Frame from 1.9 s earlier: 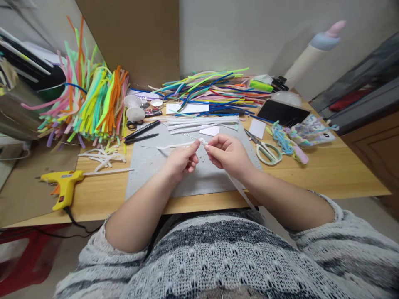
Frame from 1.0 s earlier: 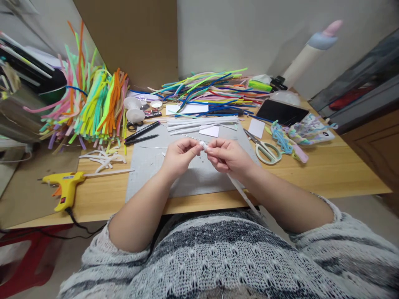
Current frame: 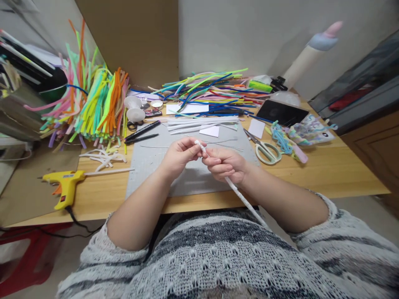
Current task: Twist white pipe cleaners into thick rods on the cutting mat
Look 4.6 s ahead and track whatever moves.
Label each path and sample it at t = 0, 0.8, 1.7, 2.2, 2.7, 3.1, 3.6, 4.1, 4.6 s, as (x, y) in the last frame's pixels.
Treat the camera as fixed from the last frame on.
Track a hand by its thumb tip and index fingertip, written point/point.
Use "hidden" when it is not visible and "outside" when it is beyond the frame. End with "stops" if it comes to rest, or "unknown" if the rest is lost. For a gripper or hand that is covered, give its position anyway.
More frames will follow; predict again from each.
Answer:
twisted white pipe cleaner rod: (229, 183) (234, 184) (227, 179) (231, 169) (226, 169) (234, 172) (224, 163) (259, 148) (265, 143)
left hand: (204, 146)/(204, 146) (202, 147)/(202, 148) (200, 143)/(196, 146) (201, 141)/(201, 140) (199, 140)/(195, 147) (200, 142)/(201, 140) (195, 137)/(194, 144) (192, 139)/(193, 140) (199, 144)/(197, 138)
right hand: (203, 151)/(206, 156) (203, 156)/(206, 159) (202, 151)/(204, 153) (203, 150)/(208, 153) (200, 153)/(206, 154) (202, 146)/(207, 151) (203, 150)/(203, 153) (210, 143)/(205, 145) (211, 145)/(213, 152)

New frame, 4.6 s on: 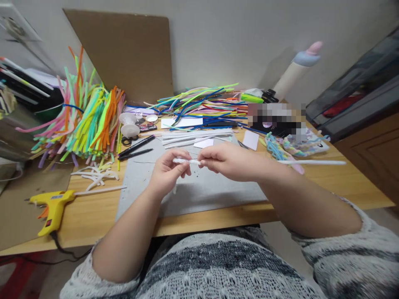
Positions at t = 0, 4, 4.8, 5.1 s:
twisted white pipe cleaner rod: (256, 162) (212, 89) (251, 95) (271, 136)
right hand: (202, 163)/(205, 170) (198, 164)/(200, 169) (202, 159)/(200, 161) (220, 177)/(214, 178)

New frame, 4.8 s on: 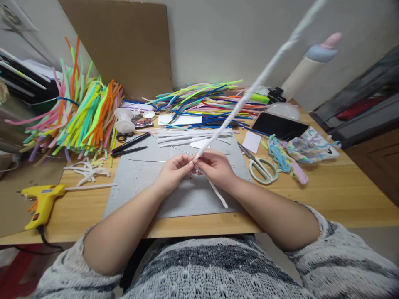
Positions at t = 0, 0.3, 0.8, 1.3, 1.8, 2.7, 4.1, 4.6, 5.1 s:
twisted white pipe cleaner rod: (249, 93) (269, 141) (245, 182) (220, 200) (214, 194) (209, 201) (214, 196) stops
left hand: (196, 164)/(194, 165) (185, 158)/(182, 157) (186, 162)/(183, 161) (178, 155)/(176, 157) (178, 153)/(177, 156) (179, 154)/(175, 158) (185, 159)/(183, 161) (186, 160)/(180, 165) (190, 162)/(184, 165)
right hand: (194, 161)/(191, 163) (208, 184)/(201, 184) (200, 170)/(199, 172) (184, 164)/(188, 168) (179, 169)/(187, 169) (180, 168)/(182, 171) (186, 165)/(188, 171) (181, 170)/(183, 172) (185, 163)/(190, 168)

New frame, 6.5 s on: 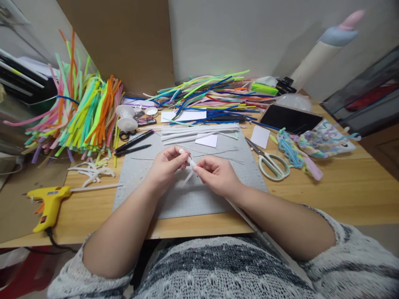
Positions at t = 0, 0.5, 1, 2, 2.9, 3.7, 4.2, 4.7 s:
twisted white pipe cleaner rod: (231, 203) (231, 201) (231, 203) (225, 196) (221, 195) (229, 198) (225, 194) (221, 195)
left hand: (190, 155)/(187, 154) (190, 153)/(185, 150) (190, 152)/(189, 153) (192, 155)/(191, 150) (191, 157)/(187, 159) (195, 159)/(193, 161) stops
right hand: (193, 169)/(197, 175) (193, 165)/(198, 171) (192, 165)/(196, 171) (194, 165)/(197, 167) (193, 168)/(193, 164) (196, 166)/(199, 170) (199, 167)/(201, 171) (195, 165)/(196, 167)

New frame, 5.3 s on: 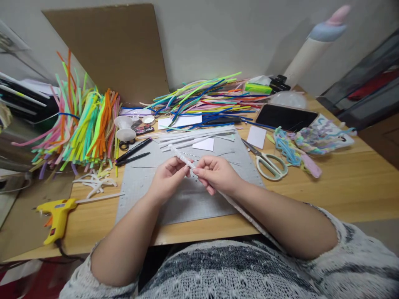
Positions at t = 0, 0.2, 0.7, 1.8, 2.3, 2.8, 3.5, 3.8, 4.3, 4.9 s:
twisted white pipe cleaner rod: (224, 196) (225, 197) (224, 203) (226, 207) (228, 197) (219, 197) (222, 195) (216, 197) (224, 201) (217, 201)
left hand: (192, 167)/(192, 163) (190, 170)/(190, 168) (189, 166)/(183, 169) (194, 166)/(188, 173) (192, 167)/(191, 164) (192, 167)/(187, 172) (190, 168)/(191, 166) (188, 164)/(185, 168) (187, 170)/(188, 167) (191, 166)/(185, 171)

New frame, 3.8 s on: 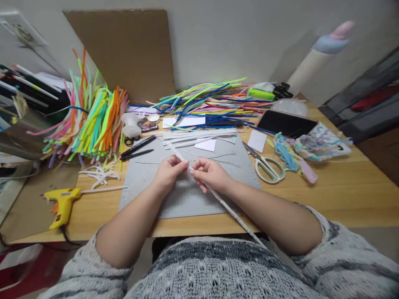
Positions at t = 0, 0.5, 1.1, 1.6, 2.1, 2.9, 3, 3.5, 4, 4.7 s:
twisted white pipe cleaner rod: (215, 194) (222, 198) (215, 198) (215, 201) (214, 198) (215, 195) (217, 197) (244, 131) (233, 149) (196, 151)
left hand: (190, 162)/(187, 166) (190, 167)/(190, 165) (193, 163)/(187, 168) (191, 166)/(193, 166) (190, 162)/(193, 163) (185, 158)/(183, 149) (183, 159)/(181, 145) (188, 166)/(191, 163) (191, 167)/(190, 172) (152, 167)/(155, 165)
right hand: (189, 171)/(194, 173) (194, 173)/(195, 178) (192, 172)/(197, 177) (193, 174)/(195, 180) (193, 169)/(194, 175) (193, 167)/(194, 173) (192, 168)/(193, 173) (220, 149)/(223, 149) (202, 162)/(199, 163) (231, 148)/(228, 147)

